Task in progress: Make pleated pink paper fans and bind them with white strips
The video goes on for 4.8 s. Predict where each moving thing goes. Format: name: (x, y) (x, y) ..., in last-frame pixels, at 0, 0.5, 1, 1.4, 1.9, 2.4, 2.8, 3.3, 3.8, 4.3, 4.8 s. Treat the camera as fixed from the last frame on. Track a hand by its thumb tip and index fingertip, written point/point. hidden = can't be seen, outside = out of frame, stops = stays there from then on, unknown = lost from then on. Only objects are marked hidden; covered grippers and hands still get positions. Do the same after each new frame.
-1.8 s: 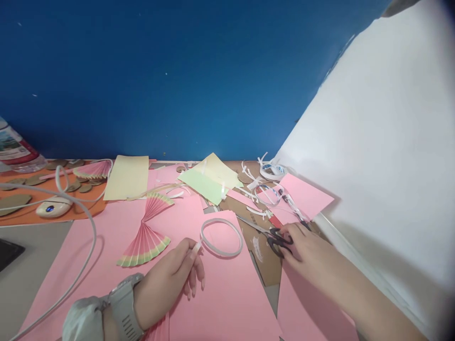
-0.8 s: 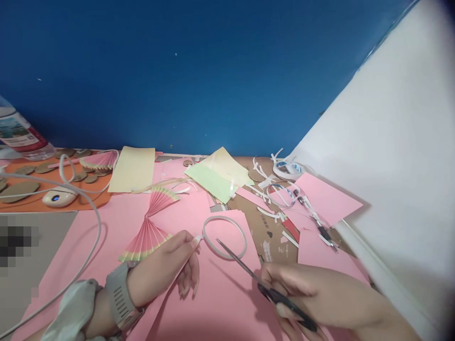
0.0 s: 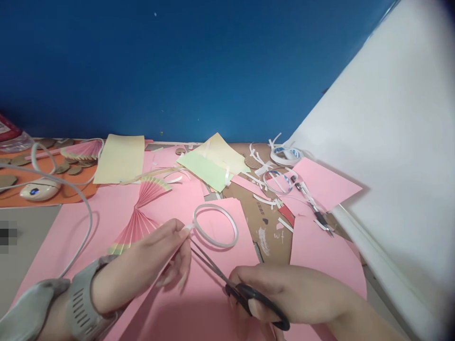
black-handled scissors: (235, 289) (232, 253) (234, 251) (235, 253) (235, 253) (234, 253) (234, 254) (235, 255) (235, 252) (235, 252) (233, 256)
left hand: (193, 226)/(186, 260) (195, 235)/(198, 243) (194, 234)/(197, 237) (195, 237)/(197, 240) (193, 238)/(197, 239) (194, 235)/(199, 240) (195, 233)/(199, 239) (196, 233)/(200, 240) (195, 232)/(197, 241) (195, 232)/(198, 238) (193, 239)/(197, 242)
right hand: (243, 308)/(251, 308) (250, 278)/(249, 278) (249, 264)/(252, 269) (250, 264)/(253, 267) (249, 261)/(251, 265) (247, 263)/(262, 267) (248, 263)/(262, 268) (249, 262)/(260, 268) (247, 261)/(254, 265) (248, 258)/(255, 263) (245, 265)/(247, 261)

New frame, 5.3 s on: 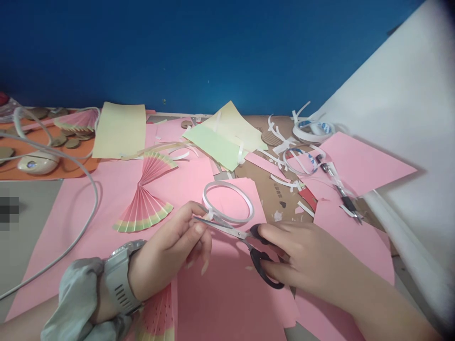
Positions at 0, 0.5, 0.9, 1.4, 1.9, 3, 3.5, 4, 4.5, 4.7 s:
black-handled scissors: (247, 240) (246, 236) (246, 237) (247, 238) (245, 243) (250, 240) (254, 239) (251, 245) (264, 245) (269, 244)
left hand: (203, 220)/(207, 223) (204, 215)/(207, 224) (205, 216)/(209, 222) (206, 218)/(209, 225) (208, 219)/(209, 229) (207, 221)/(213, 226) (208, 222)/(213, 226) (208, 222)/(212, 228) (211, 240)/(219, 244) (208, 244)/(221, 246)
right hand: (267, 252)/(281, 255) (261, 245)/(274, 251) (261, 245)/(272, 253) (260, 248)/(268, 252) (264, 261)/(268, 254) (267, 249)/(282, 255) (270, 247)/(285, 253) (269, 255)/(284, 258) unknown

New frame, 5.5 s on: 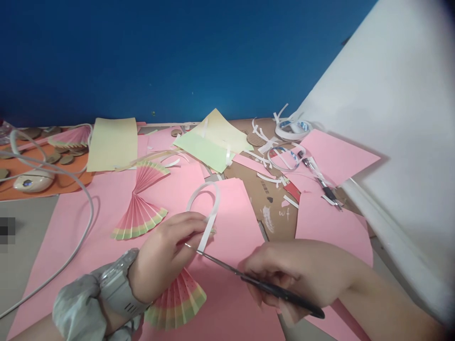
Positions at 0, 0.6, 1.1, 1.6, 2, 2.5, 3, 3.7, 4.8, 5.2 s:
black-handled scissors: (245, 278) (238, 295) (246, 323) (310, 248) (269, 184) (269, 187) stops
thin white tape roll: (204, 210) (205, 219) (185, 215) (182, 195) (178, 199) (176, 200) (184, 208) (232, 224) stops
small white tape strip: hidden hidden hidden (193, 204) (192, 208) (193, 208) (201, 217) (219, 254) (225, 263) (224, 263)
left hand: (202, 234)/(218, 234) (207, 233)/(219, 234) (195, 219)/(202, 220) (192, 210)/(198, 211) (190, 215)/(198, 216) (191, 213)/(199, 213) (195, 224)/(207, 220) (217, 257)/(223, 260) (224, 262)/(232, 266) (225, 265)/(232, 270)
right hand: (285, 308)/(266, 310) (277, 321)/(245, 330) outside (298, 278)/(281, 267) (283, 193)/(286, 193) (279, 198)/(277, 186) (289, 176)/(295, 190) (248, 213)/(260, 226) (226, 231)/(232, 237) (222, 239)/(230, 246)

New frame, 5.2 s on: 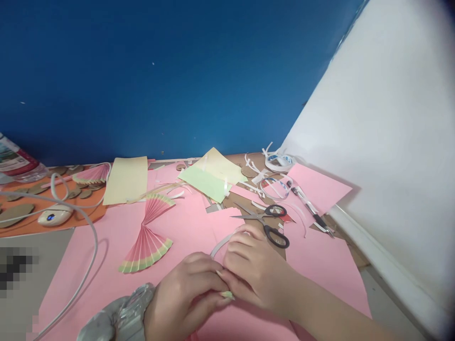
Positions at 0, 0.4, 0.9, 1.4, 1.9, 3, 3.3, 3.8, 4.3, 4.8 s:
thin white tape roll: (229, 254) (256, 207) stops
pleated pink paper fan: (177, 328) (177, 328) (188, 333) (214, 272) (212, 261) (215, 265) (214, 265) (217, 268) (213, 265) (213, 270)
small white tape strip: (227, 295) (202, 248) (221, 262) (241, 226) (215, 251) (217, 255) (216, 255) (219, 260) (217, 254) (215, 258)
left hand: (227, 296)/(234, 301) (202, 248)/(206, 254) (222, 275)/(224, 265) (221, 271)/(230, 285) (217, 258)/(225, 272) (221, 270)/(227, 282) (221, 271)/(225, 287) (222, 279)/(223, 292) (220, 271)/(226, 277) (216, 275)/(222, 273)
right hand: (224, 269)/(232, 277) (251, 212)/(249, 216) (223, 263)/(233, 274) (246, 228)/(249, 228) (226, 257)/(213, 247) (227, 257)/(212, 251) (226, 260)/(211, 253) (227, 261)/(216, 258) (227, 259)/(217, 252) (223, 259)/(213, 254)

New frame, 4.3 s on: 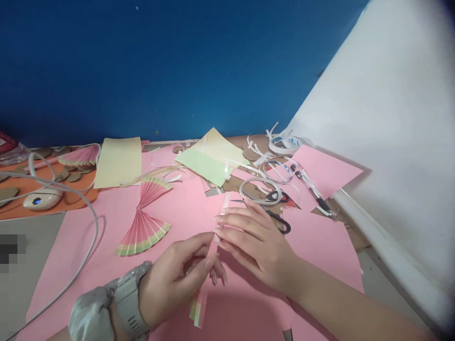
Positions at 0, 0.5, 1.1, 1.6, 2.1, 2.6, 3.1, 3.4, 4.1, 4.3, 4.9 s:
left hand: (220, 255)/(226, 260) (216, 258)/(222, 256) (218, 258)/(223, 263) (219, 264)/(224, 264) (219, 263)/(223, 267) (220, 263)/(224, 268) (219, 264)/(225, 266) (219, 262)/(222, 265) (221, 260)/(230, 260) (219, 258)/(229, 250) (221, 262)/(229, 262)
right hand: (227, 243)/(217, 235) (224, 243)/(213, 238) (226, 242)/(211, 237) (227, 243)/(212, 238) (227, 243)/(212, 237) (226, 244)/(213, 237) (225, 245)/(214, 238) (227, 244)/(215, 239) (229, 247)/(216, 239) (226, 246)/(214, 237) (237, 234)/(224, 230)

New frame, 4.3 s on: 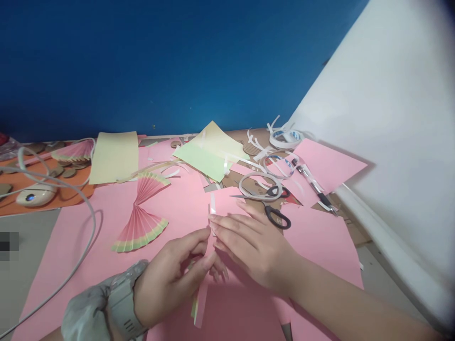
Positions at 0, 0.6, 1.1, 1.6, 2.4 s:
pleated pink paper fan: (210, 247) (216, 246) (202, 242) (213, 249) (210, 245)
left hand: (217, 254)/(228, 245) (220, 258)/(227, 258) (207, 242)/(216, 232) (213, 249)/(219, 252) (217, 239)/(227, 268)
right hand: (224, 242)/(212, 232) (235, 229)/(222, 225) (277, 173)/(304, 149) (228, 236)/(219, 236) (220, 243)/(218, 246)

